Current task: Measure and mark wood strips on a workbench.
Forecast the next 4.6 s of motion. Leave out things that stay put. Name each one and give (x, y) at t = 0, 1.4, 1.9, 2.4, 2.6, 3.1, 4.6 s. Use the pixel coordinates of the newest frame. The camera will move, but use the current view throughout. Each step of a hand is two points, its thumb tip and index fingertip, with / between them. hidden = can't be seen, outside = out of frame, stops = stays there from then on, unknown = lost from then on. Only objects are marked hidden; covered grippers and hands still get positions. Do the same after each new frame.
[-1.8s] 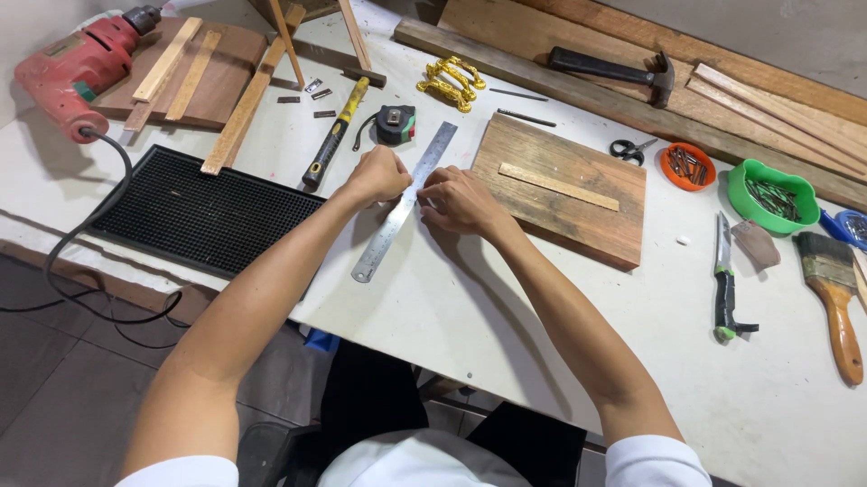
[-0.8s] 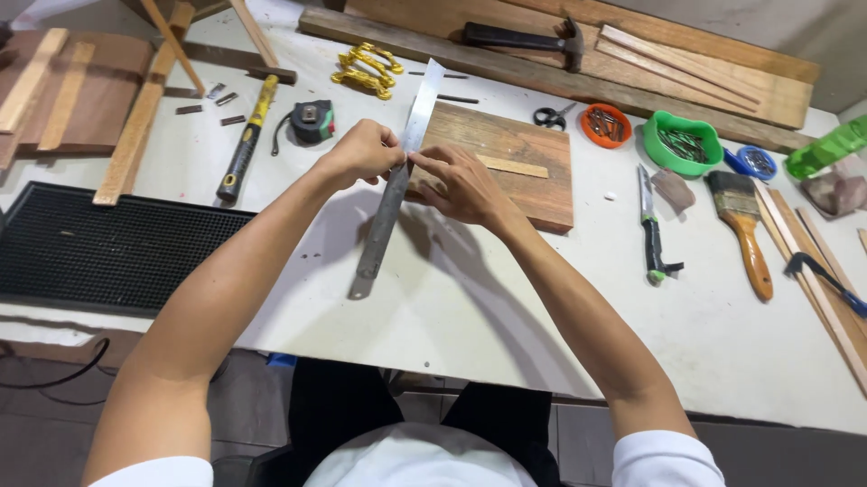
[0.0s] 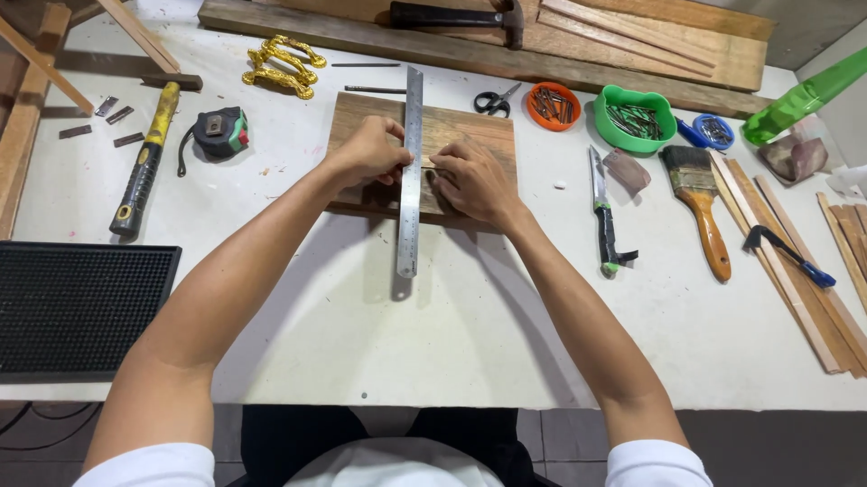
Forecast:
small white chalk piece: (559, 185) (559, 185) (559, 185) (559, 185) (559, 185) hidden (542, 160)
left hand: (411, 157)/(407, 144) (411, 167)/(403, 140) (414, 173)/(416, 149) (419, 171)/(419, 147) (422, 168)/(419, 166) (520, 183)/(514, 171) (529, 160)/(530, 160)
right hand: (439, 182)/(433, 161) (428, 167)/(423, 156) (429, 167)/(422, 156) (431, 169)/(428, 157) (447, 169)/(448, 148) (565, 185)/(563, 169) (541, 170)/(550, 155)

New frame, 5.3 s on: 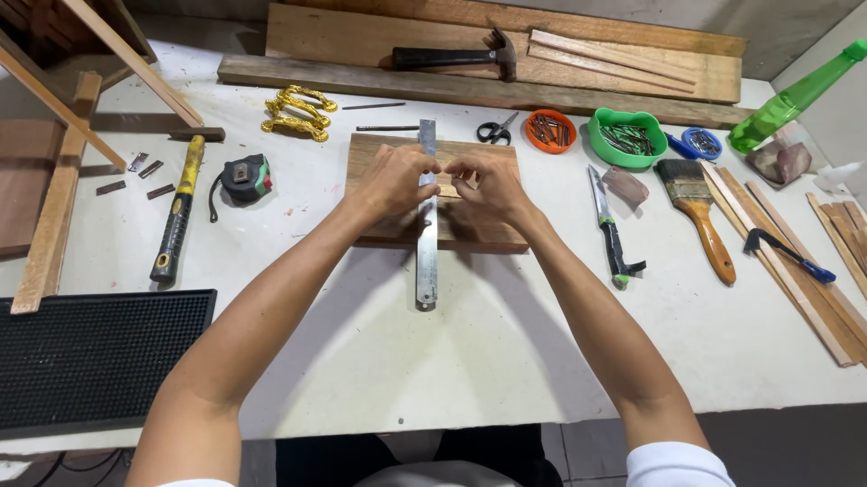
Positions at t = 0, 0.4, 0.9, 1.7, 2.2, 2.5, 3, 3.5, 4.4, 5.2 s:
steel ruler: (427, 212) (424, 208) (424, 209) (423, 209) (442, 210) (442, 210) (442, 210) (442, 210) (410, 199) (297, 203)
small white chalk piece: (476, 180) (442, 179) (436, 183) (435, 194) (505, 179) (561, 196) (569, 216) (562, 217) (548, 218) (548, 218)
left hand: (437, 191)/(436, 174) (428, 231)/(427, 170) (428, 233)/(422, 172) (429, 236)/(421, 173) (497, 188)/(495, 170) (559, 205)/(558, 192) (565, 217)/(564, 211) (504, 197)/(499, 190) (417, 193)/(402, 182) (307, 200)/(304, 192)
right hand: (459, 181)/(448, 173) (444, 178)/(441, 169) (439, 182)/(438, 175) (437, 195)/(437, 188) (510, 182)/(510, 175) (570, 200)/(569, 195) (577, 220)/(575, 215) (517, 201)/(517, 188) (426, 205)/(422, 186) (321, 208)/(304, 181)

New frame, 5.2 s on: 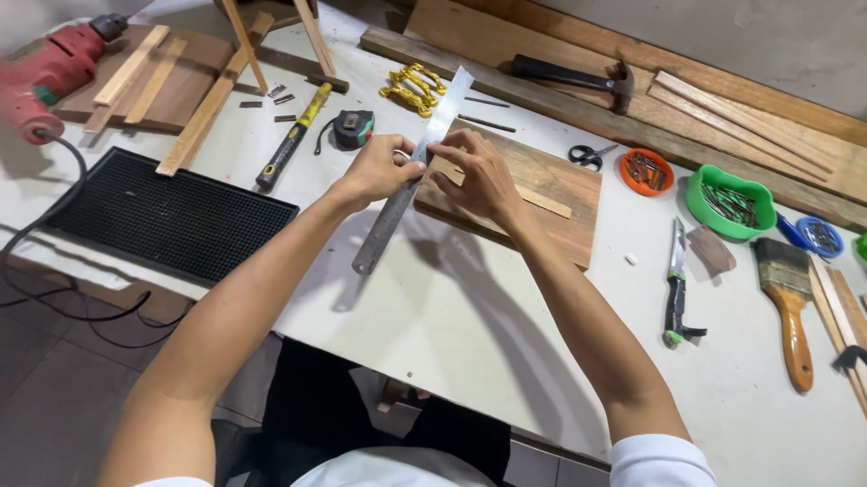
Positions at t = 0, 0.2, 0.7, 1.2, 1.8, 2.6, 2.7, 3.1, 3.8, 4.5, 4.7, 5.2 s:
steel ruler: (415, 168) (367, 176) (349, 198) (349, 206) (368, 196) stops
left hand: (423, 167)/(423, 161) (373, 174)/(373, 167) (356, 196)/(349, 181) (371, 190)/(362, 168) (489, 188)/(489, 173) (505, 195)/(504, 191) (505, 188)/(507, 185) (502, 196)/(502, 187) (501, 201)/(495, 198) (553, 229)/(556, 213) (606, 256)/(608, 237) (715, 263)/(721, 249)
right hand: (433, 177)/(429, 149) (386, 184)/(377, 157) (365, 198)/(358, 174) (380, 193)/(378, 176) (528, 201)/(528, 190) (544, 205)/(549, 204) (546, 202)/(548, 195) (537, 201)/(541, 195) (532, 211)/(533, 207) (591, 240)/(600, 219) (641, 264)/(649, 246) (761, 282)/(773, 271)

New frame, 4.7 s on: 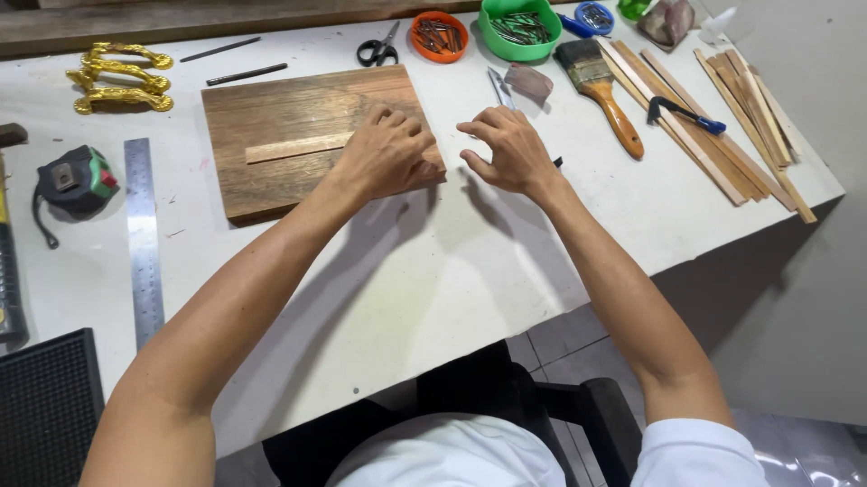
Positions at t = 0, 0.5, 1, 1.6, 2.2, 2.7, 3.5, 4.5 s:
short pale wood strip: (325, 143) (325, 143) (325, 143) (325, 143) (325, 143) (325, 143) (310, 156) (322, 158)
brown sandpaper piece: (528, 84) (528, 84) (536, 90) (545, 80) (415, 89) (292, 118) (284, 145) (285, 146)
left hand: (431, 166)/(422, 145) (524, 109)/(523, 93) (530, 63)/(530, 63) (548, 70)/(548, 60) (419, 95)/(425, 78) (271, 141)/(271, 132) (272, 155)/(264, 152) (282, 161)/(272, 158)
right hand: (464, 155)/(461, 132) (566, 106)/(570, 89) (561, 93)/(562, 77) (574, 76)/(571, 64) (444, 91)/(434, 49) (291, 135)/(283, 123) (327, 158)/(315, 148) (318, 170)/(324, 164)

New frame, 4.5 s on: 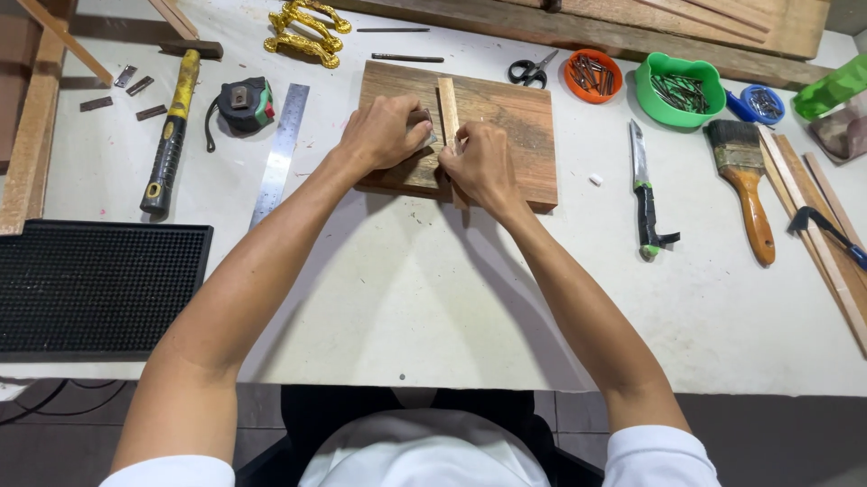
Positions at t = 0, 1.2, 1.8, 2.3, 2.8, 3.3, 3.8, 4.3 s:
brown sandpaper piece: (421, 119) (439, 114) (445, 116) (443, 131) (452, 96) (445, 135) (452, 88) (446, 140)
left hand: (427, 130)/(418, 125) (449, 123)/(432, 114) (450, 119)/(439, 111) (448, 126)/(437, 119) (454, 87)/(444, 84) (449, 127)/(441, 124) (452, 78)/(443, 77) (450, 130)/(441, 128)
right hand: (451, 150)/(458, 145) (445, 172)/(452, 107) (443, 177)/(454, 108) (442, 174)/(455, 106) (444, 171)/(467, 85) (442, 174)/(454, 101) (440, 172)/(465, 88) (442, 175)/(456, 100)

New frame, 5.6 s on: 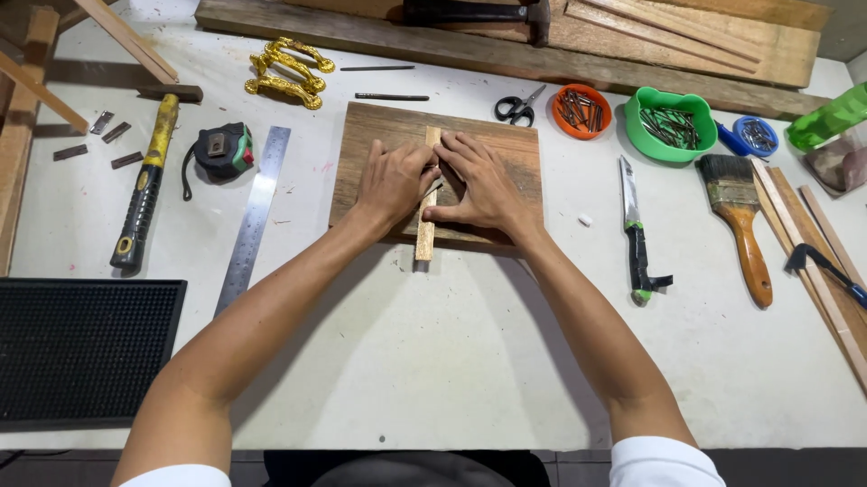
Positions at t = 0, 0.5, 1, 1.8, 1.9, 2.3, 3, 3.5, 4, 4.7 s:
brown sandpaper piece: (432, 181) (433, 171) (440, 134) (426, 177) (430, 165) (439, 135) (428, 188) (440, 129) (434, 168) (428, 229)
left hand: (440, 173)/(428, 167) (440, 162)/(427, 157) (444, 119)/(432, 117) (430, 165)/(417, 165) (434, 153)/(421, 154) (441, 119)/(432, 121) (434, 178)/(420, 176) (445, 116)/(434, 115) (439, 161)/(427, 159) (422, 219)/(434, 202)
right hand: (426, 222)/(440, 145) (426, 225)/(450, 133) (426, 222)/(455, 130) (421, 225)/(435, 151) (422, 226)/(445, 139) (425, 227)/(455, 128) (423, 222)/(442, 145) (425, 221)/(454, 131) (425, 220)/(440, 144) (432, 240)/(437, 176)

